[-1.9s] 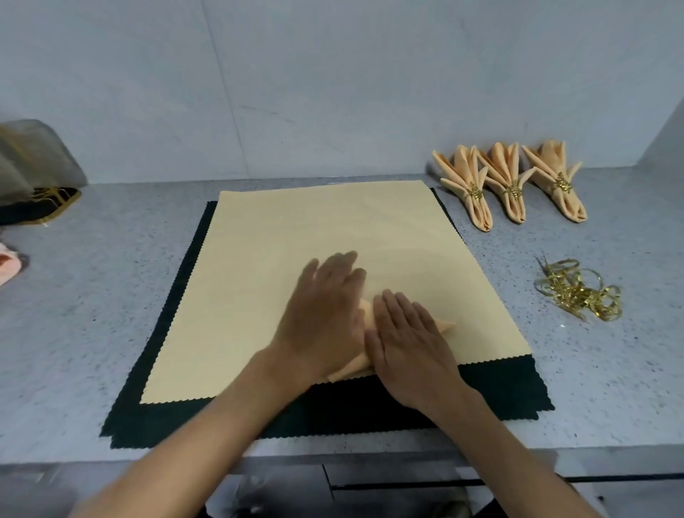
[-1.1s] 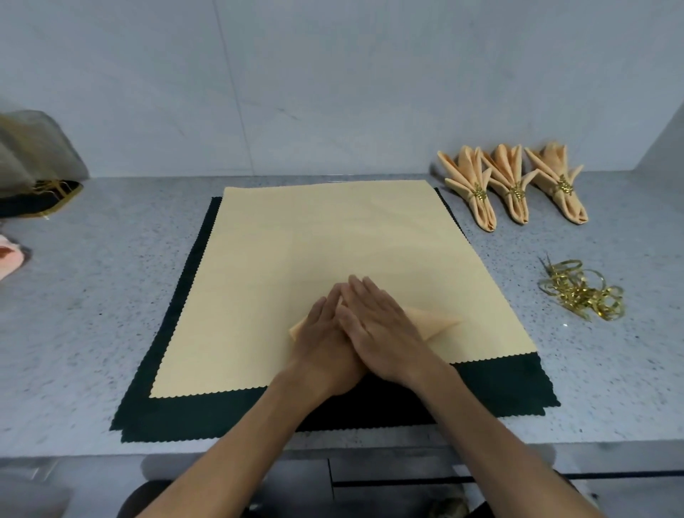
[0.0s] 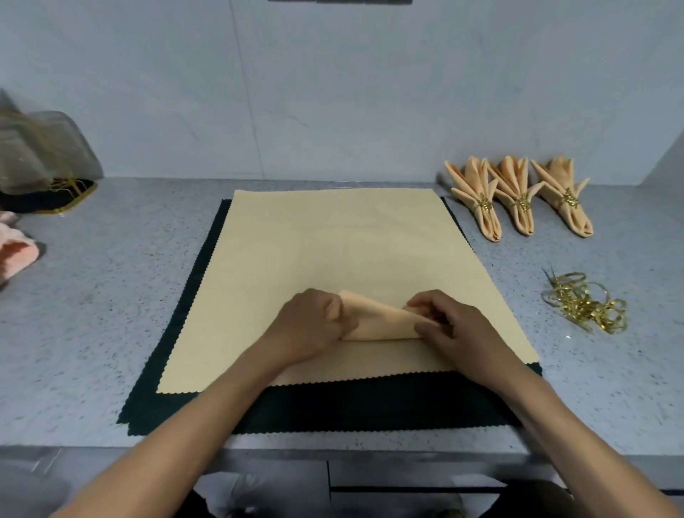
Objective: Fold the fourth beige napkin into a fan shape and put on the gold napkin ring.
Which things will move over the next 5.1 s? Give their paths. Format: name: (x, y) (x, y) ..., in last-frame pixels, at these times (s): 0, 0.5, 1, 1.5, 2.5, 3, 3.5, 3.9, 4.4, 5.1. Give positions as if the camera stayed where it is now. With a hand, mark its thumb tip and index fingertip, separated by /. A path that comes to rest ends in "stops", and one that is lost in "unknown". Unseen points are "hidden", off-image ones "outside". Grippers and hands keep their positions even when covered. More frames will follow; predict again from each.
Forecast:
beige cloth napkin: (363, 319) (365, 315) (376, 316) (396, 309) (377, 292) (350, 297) (358, 308) (355, 301) (362, 310) (360, 322)
gold leaf napkin ring: hidden hidden hidden hidden (516, 285) (478, 297) (438, 326) (439, 306) (420, 318) (411, 327)
left hand: (352, 320)/(340, 326) (350, 306)/(353, 280) (361, 319)/(372, 299) (372, 302)/(385, 291) (360, 291)/(372, 291) (333, 302)/(345, 299) (343, 307)/(354, 305) (332, 305)/(345, 303) (338, 307)/(350, 307) (345, 310)/(360, 312)
right hand: (418, 325)/(407, 314) (420, 324)/(415, 315) (423, 339)/(416, 313) (433, 326)/(433, 326) (522, 268)/(505, 267) (452, 305)/(456, 324) (426, 337)/(430, 340) (438, 338)/(414, 315) (418, 337)/(414, 301) (402, 354)/(396, 313)

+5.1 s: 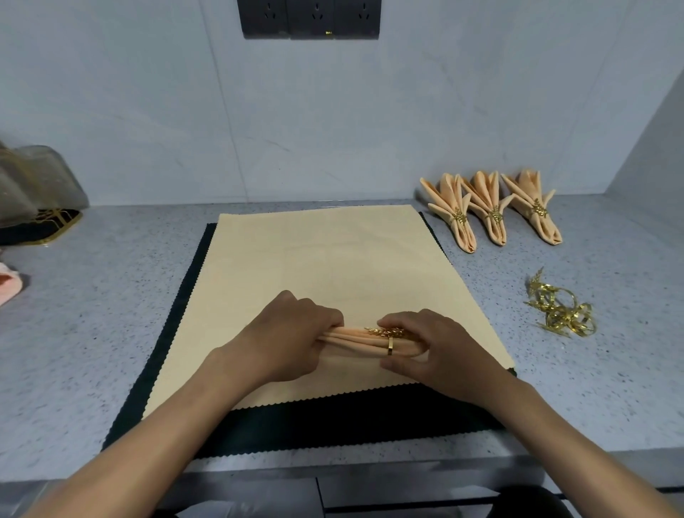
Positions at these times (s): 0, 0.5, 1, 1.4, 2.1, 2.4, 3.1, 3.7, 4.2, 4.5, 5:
beige cloth napkin: (340, 337) (340, 341) (334, 352) (330, 341) (353, 330) (352, 339) stops
gold leaf napkin ring: (389, 340) (377, 339) (363, 351) (368, 352) (370, 348) (357, 353) (362, 350) (360, 354) stops
left hand: (325, 326)/(340, 328) (330, 332)/(346, 333) (319, 339)/(334, 338) (370, 356)/(361, 343) (347, 342)/(364, 321) (349, 357)/(347, 345) (330, 341)/(326, 339) (322, 361)/(328, 353) (333, 288)/(354, 264) (305, 307)/(305, 302) (291, 340)/(293, 339)
right hand: (380, 367)/(374, 327) (368, 365)/(368, 330) (373, 367)/(374, 354) (374, 359)/(377, 358) (375, 374)/(394, 384) (354, 371)/(372, 394) (394, 337)/(395, 334) (404, 367)/(391, 355) (388, 291)/(367, 264) (410, 305)/(415, 306) (332, 358)/(373, 382)

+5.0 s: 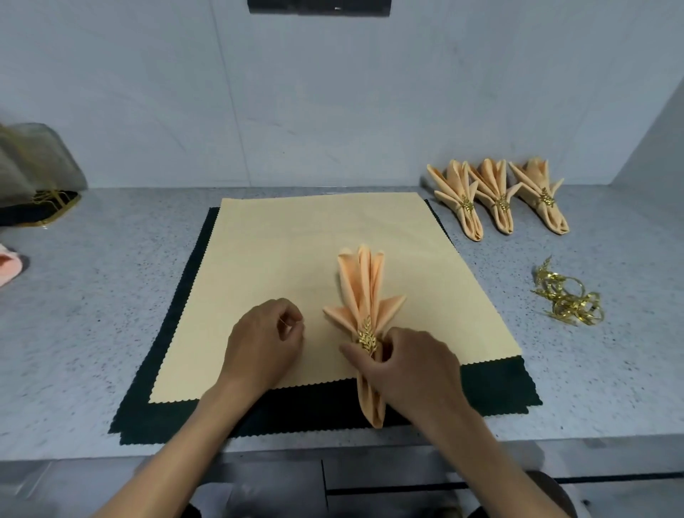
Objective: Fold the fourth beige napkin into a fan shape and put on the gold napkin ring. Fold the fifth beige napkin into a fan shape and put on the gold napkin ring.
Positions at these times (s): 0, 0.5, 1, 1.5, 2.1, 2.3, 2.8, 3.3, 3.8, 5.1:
beige cloth napkin: (366, 325) (395, 295) (569, 189) (589, 196) (583, 189) stops
gold leaf napkin ring: (367, 339) (405, 315) (576, 205) (592, 201) (587, 195) stops
beige cloth napkin: (326, 280) (326, 280) (326, 280) (326, 280) (326, 280) (326, 280) (326, 280) (332, 268) (332, 266) (317, 308)
left hand: (298, 325)/(300, 323) (354, 308)/(354, 312) (459, 256)/(459, 263) (471, 247)/(470, 248) (465, 249)/(465, 251) (466, 249)/(465, 253) (359, 373)/(357, 337) (325, 323)/(320, 327) (258, 326)/(267, 328) (235, 348)/(255, 338)
right hand: (342, 342)/(382, 367) (393, 311)/(420, 331) (567, 208)/(586, 230) (576, 197)/(598, 215) (582, 203)/(616, 211) (573, 214)/(599, 212) (402, 369)/(401, 354) (424, 354)/(410, 329) (486, 312)/(463, 313) (438, 338)/(445, 355)

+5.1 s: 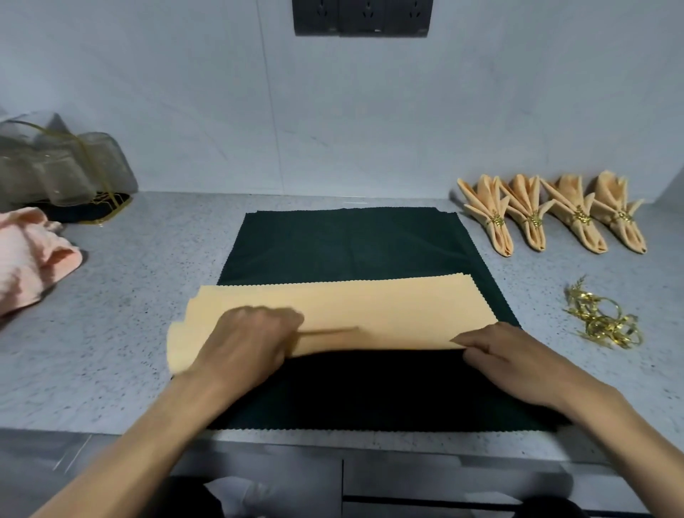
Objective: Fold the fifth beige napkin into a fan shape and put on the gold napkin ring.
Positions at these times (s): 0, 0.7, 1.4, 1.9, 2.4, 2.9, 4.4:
beige cloth napkin: (342, 314) (368, 286) (371, 330) (371, 341) (370, 344) (369, 344) (383, 334)
left hand: (269, 346)/(288, 338) (258, 284)/(289, 275) (281, 317)/(285, 311) (293, 288)/(299, 271) (281, 278)/(281, 279) (282, 274)/(278, 276) (347, 354)/(345, 332)
right hand: (465, 350)/(472, 368) (516, 312)/(496, 280) (458, 327)/(440, 319) (430, 293)/(423, 274) (432, 284)/(427, 275) (432, 278)/(432, 275) (380, 292)/(379, 295)

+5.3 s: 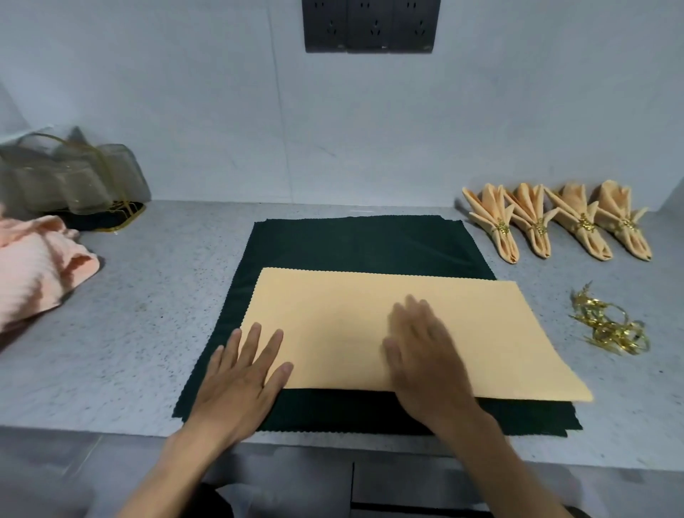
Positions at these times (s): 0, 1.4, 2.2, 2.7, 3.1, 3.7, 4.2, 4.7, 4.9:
left hand: (286, 366)/(279, 325) (292, 380)/(291, 364) (231, 380)/(236, 377) (232, 381)/(234, 376) (262, 358)/(265, 356) (356, 365)/(341, 323) (375, 377)/(346, 320) stops
right hand: (394, 338)/(399, 300) (372, 350)/(363, 350) (379, 363)/(373, 361) (376, 367)/(373, 367) (376, 367)/(372, 370) (311, 320)/(326, 299) (416, 281)/(409, 266) (507, 289)/(512, 284) (475, 293)/(480, 301)

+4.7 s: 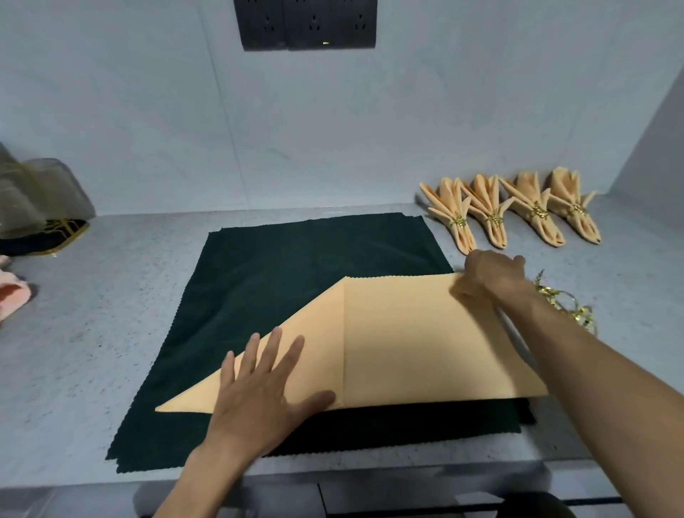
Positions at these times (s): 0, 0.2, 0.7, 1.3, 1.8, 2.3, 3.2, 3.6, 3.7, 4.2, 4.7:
left hand: (330, 394)/(299, 329) (330, 392)/(299, 329) (329, 395)/(299, 333) (318, 367)/(299, 335) (293, 334)/(302, 322) (317, 345)/(312, 311) (338, 348)/(358, 325) (294, 346)/(315, 343) (252, 364)/(288, 365) (284, 352)/(273, 371) (298, 316)/(283, 342)
right hand: (463, 283)/(468, 279) (428, 292)/(433, 300) (365, 386)/(358, 382) (412, 339)/(403, 333) (430, 306)/(429, 312) (362, 316)/(356, 293) (364, 332)/(361, 332) (348, 368)/(355, 365) (348, 366)/(355, 365) (350, 355)/(366, 377) (340, 355)/(362, 381)

